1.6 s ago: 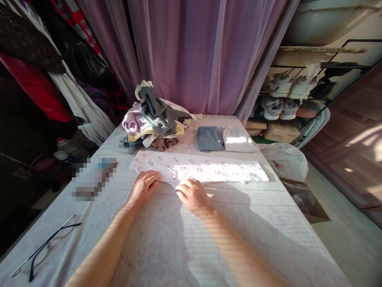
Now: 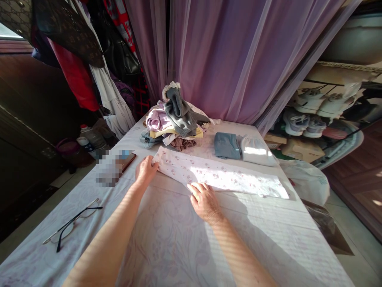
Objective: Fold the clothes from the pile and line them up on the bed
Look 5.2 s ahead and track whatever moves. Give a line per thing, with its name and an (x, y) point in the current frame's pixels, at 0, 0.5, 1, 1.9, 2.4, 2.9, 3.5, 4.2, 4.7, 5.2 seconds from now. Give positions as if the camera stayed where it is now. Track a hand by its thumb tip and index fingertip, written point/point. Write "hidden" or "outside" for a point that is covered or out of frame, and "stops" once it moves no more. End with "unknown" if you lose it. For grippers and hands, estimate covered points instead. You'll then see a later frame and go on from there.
left hand: (156, 163)/(154, 161) (156, 163)/(153, 153) (179, 174)/(180, 164) (165, 155)/(166, 153) (166, 151)/(165, 148) (173, 165)/(175, 157) (176, 167)/(175, 156) (176, 168)/(177, 158) (175, 166)/(175, 157) (198, 191)/(202, 184)
right hand: (191, 194)/(186, 186) (191, 194)/(186, 191) (190, 194)/(186, 191) (190, 194)/(185, 190) (190, 195)/(185, 191) (191, 158)/(189, 156) (183, 152)/(186, 154) (191, 167)/(190, 159) (219, 175)/(217, 168) (275, 190)/(284, 191)

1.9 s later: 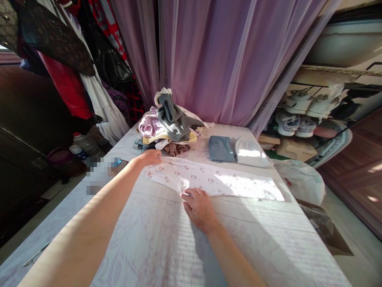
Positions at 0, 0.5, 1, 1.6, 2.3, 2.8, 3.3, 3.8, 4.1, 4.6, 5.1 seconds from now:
white floral pants: (210, 179) (212, 180) (210, 179) (211, 179) (208, 179) (207, 178) (204, 176) (198, 176) (189, 174) stops
left hand: (160, 160)/(160, 158) (160, 157)/(160, 154) (168, 171)/(169, 163) (170, 173)/(169, 162) (171, 173)/(171, 163) (169, 172)/(169, 162) (194, 197)/(197, 189) (190, 193)/(194, 186) (179, 184)/(183, 179) (177, 184)/(181, 177) (185, 176)/(183, 171)
right hand: (185, 201)/(180, 196) (185, 201)/(180, 197) (185, 163)/(184, 161) (178, 157)/(181, 159) (186, 173)/(185, 164) (214, 179)/(212, 172) (271, 192)/(280, 192) (252, 179)/(252, 176) (202, 176)/(201, 177) (193, 180)/(191, 179) (228, 179)/(227, 176)

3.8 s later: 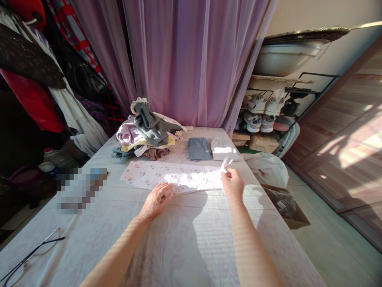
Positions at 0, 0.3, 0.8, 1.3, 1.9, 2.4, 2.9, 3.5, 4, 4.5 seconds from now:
white floral pants: (177, 177) (169, 176) (168, 175) (169, 177) (171, 176) (172, 177) (171, 176) (170, 177) (166, 176) (165, 174)
left hand: (170, 194)/(174, 187) (159, 187)/(163, 182) (157, 187)/(161, 180) (165, 179)/(164, 175) (172, 175)/(168, 178) (172, 174)/(170, 169) (173, 175)/(171, 164) (184, 181)/(184, 170) (201, 168)/(199, 168) (205, 169)/(202, 169)
right hand: (223, 173)/(224, 170) (181, 177)/(180, 177) (173, 182)/(171, 181) (205, 177)/(204, 174) (199, 169)/(202, 170) (203, 171)/(207, 169) (203, 173)/(199, 169) (208, 176)/(205, 172) (211, 188)/(209, 186) (212, 188)/(208, 189)

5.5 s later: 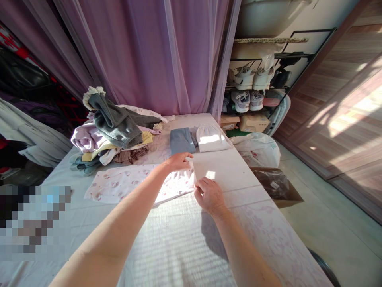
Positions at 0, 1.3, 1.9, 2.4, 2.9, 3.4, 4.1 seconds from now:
left hand: (189, 169)/(192, 158) (190, 165)/(188, 165) (189, 160)/(189, 162) (183, 164)/(184, 159) (163, 170)/(158, 170) (160, 174)/(154, 161) (152, 190)/(158, 183)
right hand: (200, 189)/(196, 190) (200, 190)/(195, 191) (200, 191)/(196, 192) (199, 190)/(191, 187) (194, 185)/(192, 185) stops

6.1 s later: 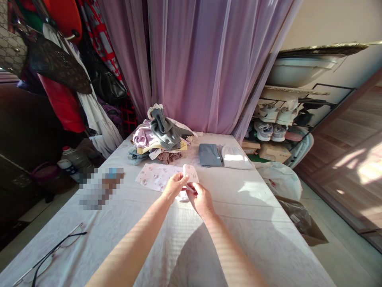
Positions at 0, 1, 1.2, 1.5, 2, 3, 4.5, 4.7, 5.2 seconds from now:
white floral pants: (168, 177) (160, 177) (169, 183) (207, 197) (208, 195) (209, 194) stops
left hand: (189, 175)/(190, 178) (146, 170)/(143, 174) (154, 179)/(150, 183) (188, 205)/(185, 208) (186, 197)/(186, 196) (195, 198)/(196, 196) (199, 193)/(195, 198) (200, 192)/(195, 198) (195, 193)/(193, 194)
right hand: (188, 190)/(186, 187) (177, 189)/(182, 182) unknown

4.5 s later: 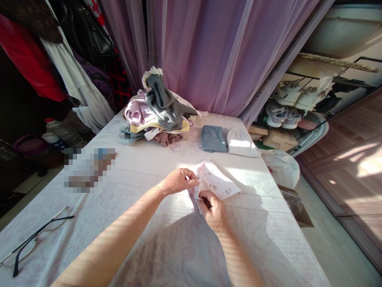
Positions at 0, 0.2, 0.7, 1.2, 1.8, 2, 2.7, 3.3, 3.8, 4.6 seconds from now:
white floral pants: (213, 183) (213, 184) (214, 184) (213, 183) (214, 183) (213, 183) (212, 183) (212, 183) (212, 183) (203, 181)
left hand: (200, 182)/(195, 186) (202, 181)/(195, 186) (196, 181)/(193, 182) (194, 185)/(190, 184) (195, 188)/(194, 186) (194, 183)/(192, 183) (190, 184)/(190, 177) (197, 184)/(191, 182) (190, 186)/(194, 181) (183, 177)/(182, 177)
right hand: (200, 199)/(199, 200) (201, 199)/(199, 200) (201, 200)/(198, 199) (201, 199)/(198, 199) (201, 200)/(199, 200) (201, 200)/(199, 199) (200, 200)/(198, 200) (200, 200)/(198, 200) (200, 200)/(199, 201) (223, 180)/(222, 181)

